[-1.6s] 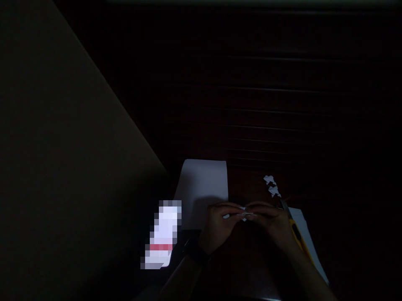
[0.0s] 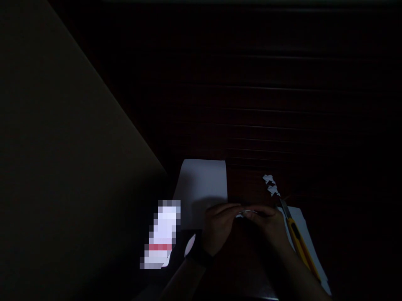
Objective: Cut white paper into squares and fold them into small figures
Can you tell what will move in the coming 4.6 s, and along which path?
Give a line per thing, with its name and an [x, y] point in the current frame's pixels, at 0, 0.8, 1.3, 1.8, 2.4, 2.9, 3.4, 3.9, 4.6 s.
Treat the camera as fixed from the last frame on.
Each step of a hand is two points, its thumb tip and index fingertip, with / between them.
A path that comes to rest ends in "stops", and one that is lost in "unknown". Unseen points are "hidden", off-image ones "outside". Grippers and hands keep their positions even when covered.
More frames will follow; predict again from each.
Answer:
left hand: [237, 213]/[246, 209] [247, 217]/[250, 210] [241, 209]/[244, 208] [246, 213]/[247, 208] [253, 219]/[250, 206] [252, 220]/[247, 204] [242, 208]/[247, 206] [242, 208]/[245, 209] [242, 212]/[241, 220]

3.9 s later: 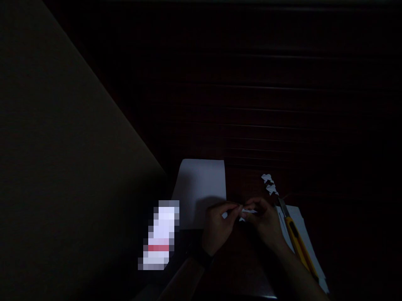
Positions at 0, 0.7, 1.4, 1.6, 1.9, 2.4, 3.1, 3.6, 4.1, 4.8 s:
small folded white paper figure: [246, 213] [243, 217] [242, 218] [243, 219] [241, 220] [241, 219] [243, 220] [242, 208] [242, 209] [241, 205]
left hand: [241, 207]/[244, 208] [241, 211]/[240, 219] [239, 210]/[239, 218] [240, 211]/[240, 219] [239, 210]/[238, 221] [241, 212]/[242, 218] [241, 213]/[241, 221] [239, 209]/[240, 207] [237, 209]/[239, 203] [241, 211]/[234, 196]
right hand: [244, 210]/[248, 204] [241, 215]/[246, 205] [246, 206]/[247, 220] [244, 209]/[245, 218] [244, 210]/[246, 220] [244, 210]/[245, 219] [244, 211]/[244, 220] [249, 209]/[243, 205] [248, 210]/[243, 206] [248, 209]/[249, 196]

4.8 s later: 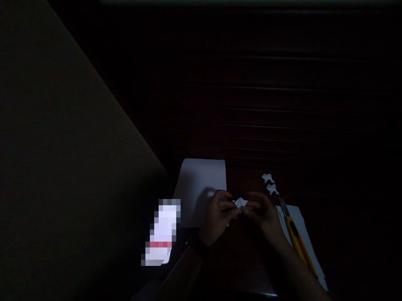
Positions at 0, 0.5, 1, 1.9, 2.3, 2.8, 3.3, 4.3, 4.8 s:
small folded white paper figure: [241, 204] [242, 211] [243, 217] [248, 269] [242, 249] [240, 238] [237, 235] stops
pen: hidden hidden hidden [295, 252] [277, 297] [255, 233] [248, 230] stops
left hand: [240, 210]/[234, 196] [240, 215]/[240, 208] [242, 218]/[240, 210] [246, 276]/[252, 259] [256, 291]/[255, 262] [253, 280]/[253, 253] [252, 276]/[251, 252] stops
right hand: [247, 208]/[248, 195] [245, 213]/[246, 207] [246, 217]/[248, 211] [280, 235]/[273, 223] [267, 245]/[267, 236] [249, 224]/[247, 228] [243, 225]/[248, 235] [241, 228]/[243, 233] [241, 228]/[243, 233]

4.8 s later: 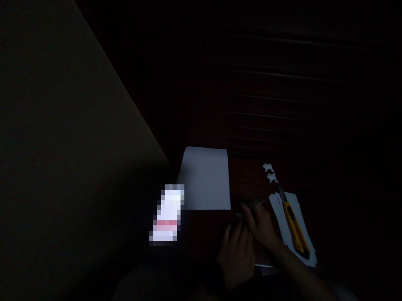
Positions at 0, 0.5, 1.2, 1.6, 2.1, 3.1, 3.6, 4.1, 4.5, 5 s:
small folded white paper figure: [239, 216] [239, 216] [240, 216] [239, 216] [239, 216] [242, 216] [246, 223] stops
pen: [255, 207] [255, 206] [258, 203] [257, 205] [256, 204] [268, 205] [286, 217] [290, 225] [292, 225] [295, 238]
left hand: [255, 249]/[253, 231] [256, 250]/[253, 232] [256, 251]/[253, 230] [257, 251]/[253, 230] [256, 250]/[253, 230] [256, 251]/[255, 227] [239, 236]/[242, 233] [246, 241]/[245, 242] [244, 246]/[245, 249] [231, 256]/[233, 262]
right hand: [245, 209]/[246, 213] [245, 209]/[246, 212] [250, 206]/[252, 213] [249, 206]/[251, 214] [248, 207]/[250, 213] [257, 205]/[255, 204] [292, 231]/[278, 217] [293, 238]/[283, 225] [297, 238]/[290, 230] [261, 239]/[261, 241]

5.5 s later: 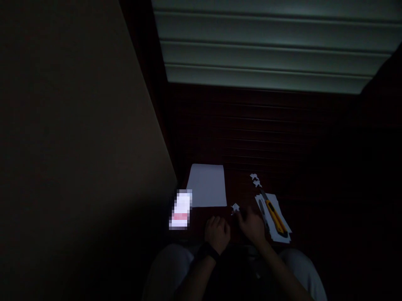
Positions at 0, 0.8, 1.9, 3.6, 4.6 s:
small folded white paper figure: [236, 208] [238, 196] [245, 176] stops
left hand: [225, 224]/[226, 225] [225, 222]/[226, 223] [225, 223]/[226, 217] [218, 219]/[214, 204] [218, 220]/[214, 205]
right hand: [239, 212]/[244, 213] [245, 196]/[241, 194] [236, 199]/[234, 195] [218, 194]/[221, 187] [219, 198]/[218, 195]

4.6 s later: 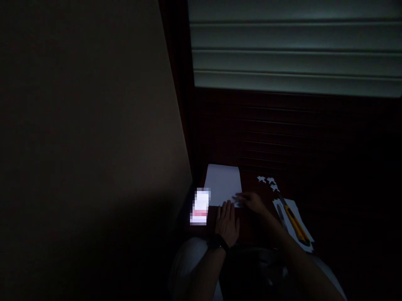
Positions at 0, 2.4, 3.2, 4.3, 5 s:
left hand: [240, 219]/[236, 204] [238, 196]/[240, 193] [241, 195]/[239, 193] [242, 191]/[243, 193] [248, 215]/[245, 204]
right hand: [239, 198]/[238, 195] [243, 195]/[241, 190] [244, 192]/[243, 187] [241, 182]/[243, 193] [238, 187]/[239, 191]

